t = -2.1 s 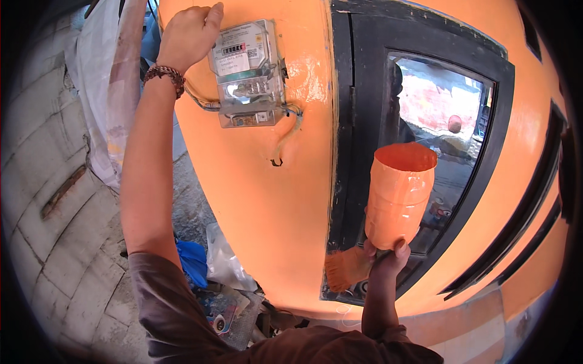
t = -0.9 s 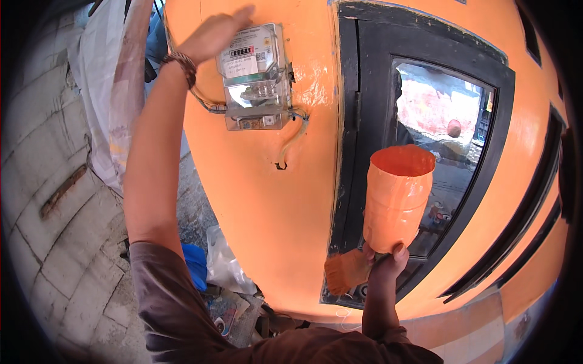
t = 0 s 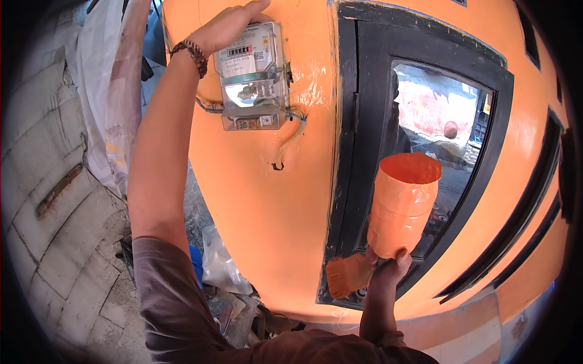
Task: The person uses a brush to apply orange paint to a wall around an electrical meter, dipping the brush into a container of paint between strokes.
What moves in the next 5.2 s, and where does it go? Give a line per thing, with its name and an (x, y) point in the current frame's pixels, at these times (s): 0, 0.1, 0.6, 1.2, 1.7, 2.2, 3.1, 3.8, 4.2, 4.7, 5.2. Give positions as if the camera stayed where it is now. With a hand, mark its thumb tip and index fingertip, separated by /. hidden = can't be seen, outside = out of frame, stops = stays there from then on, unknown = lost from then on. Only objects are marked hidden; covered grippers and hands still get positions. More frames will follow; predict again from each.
orange plastic paint container: (404, 205) (402, 205) (399, 206) (394, 203) (331, 195) (245, 205) (228, 226) (221, 260) (236, 255) (257, 254) (250, 268)
wide paintbrush with pale handle: (364, 268) (363, 268) (361, 271) (359, 270) (317, 266) (264, 259) (270, 265) (308, 268) (298, 192) (251, 214) (246, 250)
left hand: (262, 3)/(267, 22) outside/(273, 23) (266, 3)/(256, 20) (168, 28)/(161, 42) (203, 227)/(213, 235) (256, 243)/(243, 191) (260, 260)/(234, 218) (242, 279)/(220, 250) (255, 278)/(233, 244) (264, 280)/(243, 234) (259, 282)/(232, 243)
right hand: (406, 251)/(385, 223) (405, 252)/(383, 223) (402, 253)/(382, 223) (402, 250)/(379, 221) (342, 238)/(324, 216) (270, 237)/(255, 221) (243, 265)/(251, 215) (292, 263)/(306, 262) (297, 205)/(304, 188) (264, 225)/(259, 203) (249, 258)/(239, 251)

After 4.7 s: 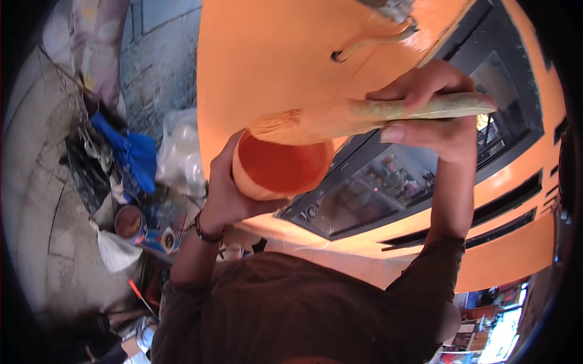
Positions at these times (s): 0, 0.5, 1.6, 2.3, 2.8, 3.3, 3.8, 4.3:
orange plastic paint container: (282, 164) (271, 184) (258, 168) (272, 171) (286, 191) (298, 177) (268, 116) (262, 118)
wide paintbrush with pale handle: (369, 113) (329, 165) (297, 168) (319, 134) (325, 150) (364, 145) hidden hidden
left hand: (287, 203)/(264, 131) (278, 204)/(247, 143) (267, 215)/(255, 139) (275, 211)/(261, 139) (293, 223)/(277, 157) (310, 212)/(295, 152) (278, 153)/(267, 102) (268, 152)/(262, 104)
right hand: (386, 136)/(404, 106) (323, 178)/(322, 166) (310, 180)/(303, 173) (315, 150)/(314, 108) (329, 135)/(317, 111) (385, 129)/(371, 123) unknown

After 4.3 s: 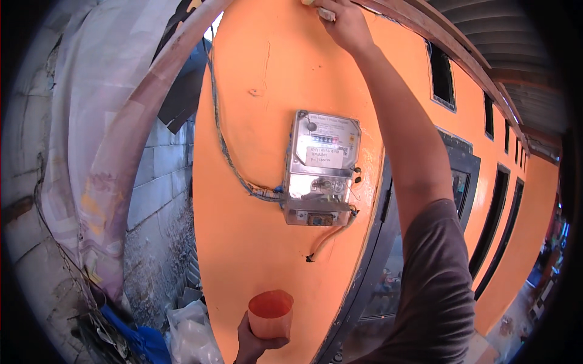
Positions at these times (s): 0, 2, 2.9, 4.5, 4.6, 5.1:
orange plastic paint container: (271, 315) (265, 307) (271, 307) (268, 328) stops
wide paintbrush with pale handle: (318, 7) hidden hidden (304, 66) (304, 61) (295, 32)
left hand: (287, 337)/(266, 304) (282, 330)/(261, 297) (288, 331)/(267, 297) (285, 349)/(264, 318) (284, 348)/(264, 317) unknown
right hand: (325, 10)/(314, 3) (327, 4)/(316, 3) outside (308, 69)/(295, 56) (305, 61)/(297, 49) (302, 33)/(295, 29)

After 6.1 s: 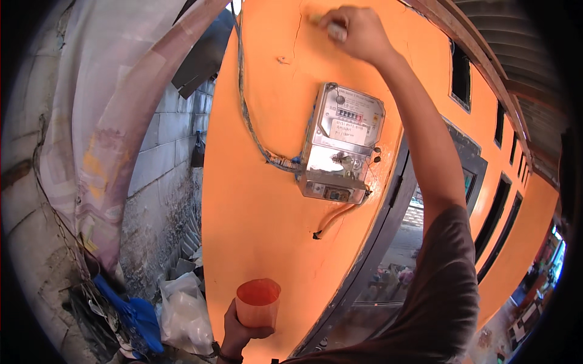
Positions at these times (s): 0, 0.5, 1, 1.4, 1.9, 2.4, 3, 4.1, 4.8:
orange plastic paint container: (258, 303) (249, 299) (251, 297) (255, 297) (251, 302) (248, 305) (239, 314) (246, 321) (238, 320)
wide paintbrush with pale handle: (326, 25) outside hidden hidden hidden (303, 42) hidden (307, 26) (311, 25)
left hand: (273, 327)/(253, 293) (265, 322)/(244, 290) (268, 319)/(248, 289) (269, 319)/(251, 286) (267, 325)/(248, 293) (264, 328)/(242, 296) (257, 337)/(235, 304) (264, 342)/(242, 312) (257, 340)/(235, 311)
right hand: (333, 28)/(329, 19) outside outside outside outside (312, 51)/(304, 46) outside (311, 28)/(313, 20) (315, 23)/(314, 10)

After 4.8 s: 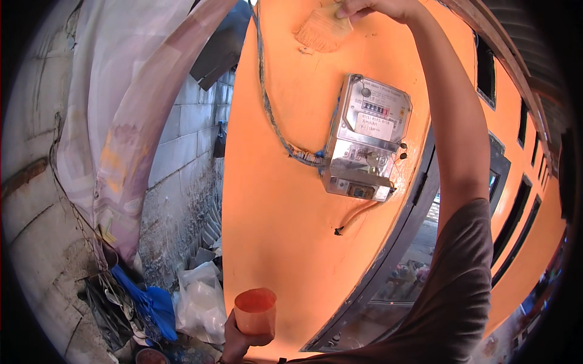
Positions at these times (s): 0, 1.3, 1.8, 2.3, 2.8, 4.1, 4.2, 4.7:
orange plastic paint container: (255, 312) (263, 328) (259, 333) (259, 333) (254, 333) (246, 332) (247, 331) (251, 327)
wide paintbrush with pale handle: (338, 15) (334, 59) (335, 67) (316, 83) (310, 100) (322, 106) (320, 106) (316, 106)
left hand: (271, 334)/(252, 304) (280, 350)/(259, 318) (280, 355)/(255, 324) (280, 354)/(256, 324) (274, 353)/(248, 322) (267, 353)/(242, 322) (267, 353)/(244, 322) (270, 349)/(248, 319)
right hand: (342, 12)/outside (333, 49)/(337, 49) (334, 58)/(334, 59) (318, 91)/(311, 81) (313, 110)/(309, 105) (324, 114)/(317, 104) (323, 113)/(317, 101) (316, 113)/(310, 99)

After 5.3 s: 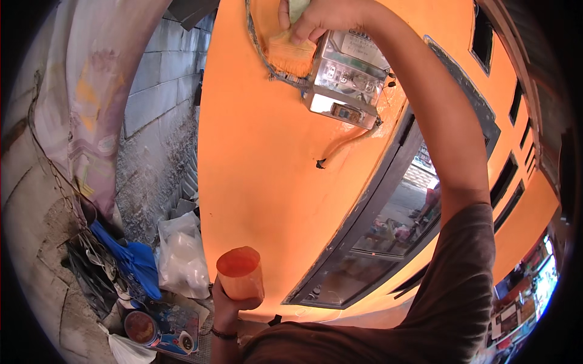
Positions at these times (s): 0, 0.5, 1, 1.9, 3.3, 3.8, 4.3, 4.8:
orange plastic paint container: (240, 274) (244, 272) (237, 277) (243, 280) (298, 314) (301, 301) (300, 284) (279, 268)
wide paintbrush with pale handle: (295, 30) (298, 30) (299, 9) (314, 224) (339, 300) (354, 288) (349, 276) (321, 264)
left hand: (260, 296)/(237, 263) (263, 297)/(239, 261) (259, 299)/(234, 268) (264, 302)/(239, 267) (311, 324)/(280, 298) (321, 325)/(291, 288) (312, 312)/(290, 266) (289, 299)/(271, 248)
right hand: (300, 40)/(292, 23) (298, 40)/(289, 27) (304, 21)/(293, 10) (315, 229)/(326, 222) (337, 308)/(338, 303) (359, 292)/(357, 289) (353, 283)/(347, 275) (329, 280)/(325, 267)

